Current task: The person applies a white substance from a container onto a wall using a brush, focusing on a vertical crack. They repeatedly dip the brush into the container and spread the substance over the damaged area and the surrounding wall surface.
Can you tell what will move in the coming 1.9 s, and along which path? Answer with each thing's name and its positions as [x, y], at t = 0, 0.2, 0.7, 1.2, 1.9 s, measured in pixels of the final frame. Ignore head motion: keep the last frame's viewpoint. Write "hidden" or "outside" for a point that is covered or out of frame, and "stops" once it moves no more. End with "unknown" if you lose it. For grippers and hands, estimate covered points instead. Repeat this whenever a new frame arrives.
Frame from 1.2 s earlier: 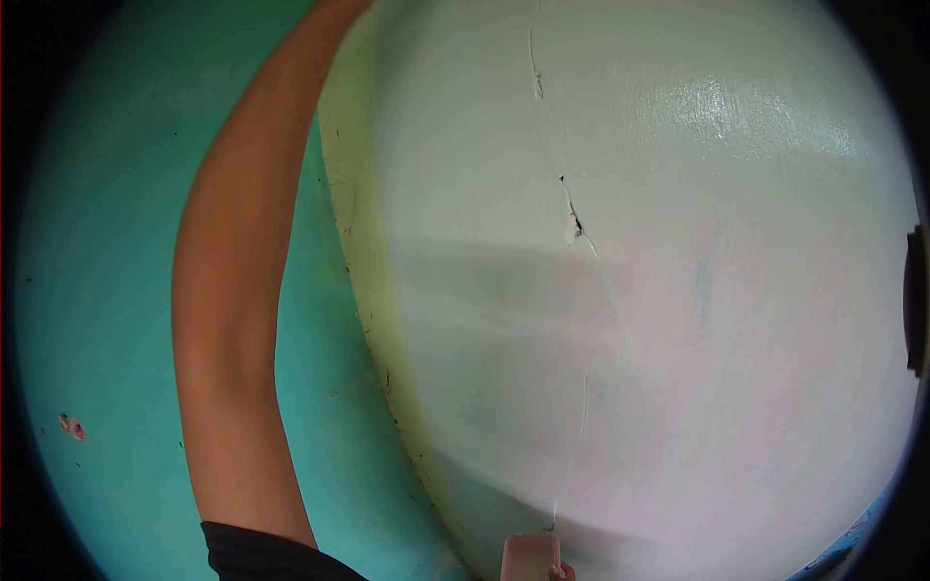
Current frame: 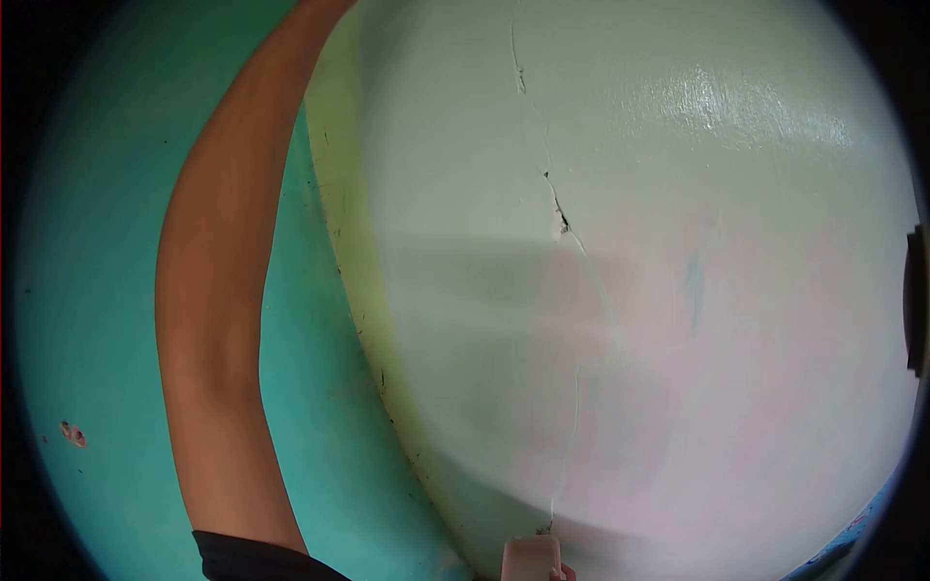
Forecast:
blue-handled paintbrush: hidden [457, 40] [450, 276] [460, 404] [472, 514]

